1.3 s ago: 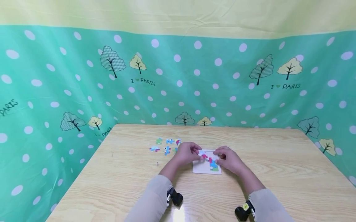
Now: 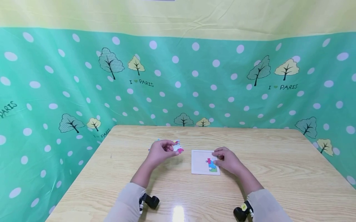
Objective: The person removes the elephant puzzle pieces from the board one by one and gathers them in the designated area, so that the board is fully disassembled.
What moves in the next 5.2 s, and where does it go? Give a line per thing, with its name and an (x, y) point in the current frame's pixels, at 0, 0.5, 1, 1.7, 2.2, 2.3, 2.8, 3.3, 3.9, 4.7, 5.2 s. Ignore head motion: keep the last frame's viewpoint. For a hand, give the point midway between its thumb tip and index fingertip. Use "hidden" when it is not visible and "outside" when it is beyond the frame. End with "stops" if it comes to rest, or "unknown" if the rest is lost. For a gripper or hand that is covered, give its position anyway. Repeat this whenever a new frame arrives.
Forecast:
white and red puzzle piece: (178, 149) (167, 150) (158, 154) (151, 158) stops
left hand: (175, 150) (163, 152) (153, 156) (146, 160) (150, 158) (152, 157) (165, 155) (179, 152) (194, 152) (207, 161) (208, 164)

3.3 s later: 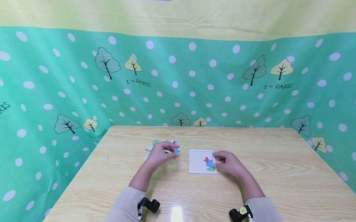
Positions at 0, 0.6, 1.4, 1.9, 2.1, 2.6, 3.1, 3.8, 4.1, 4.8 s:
red and blue puzzle piece: (208, 161) (208, 161) (208, 161) (209, 162) (209, 161) (209, 160) (207, 158) (202, 156) (197, 155) (182, 157)
left hand: (177, 152) (192, 152) (205, 160) (206, 163) (206, 164) (205, 162) (203, 159) (199, 158) (194, 158) (177, 159)

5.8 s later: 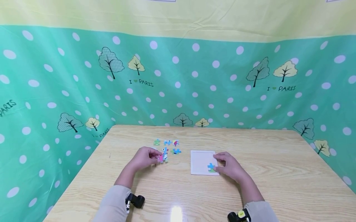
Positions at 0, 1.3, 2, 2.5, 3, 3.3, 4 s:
left hand: (157, 160) (168, 159) (184, 158) (196, 158) (205, 162) (209, 167) (210, 169)

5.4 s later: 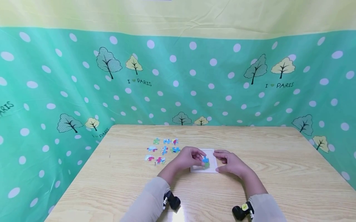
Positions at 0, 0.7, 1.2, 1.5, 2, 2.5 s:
blue and green puzzle piece: (206, 162) (195, 162) (187, 160) (181, 160) (175, 160) (174, 159)
left hand: (204, 162) (192, 161) (185, 160) (179, 159) (173, 160) (171, 158)

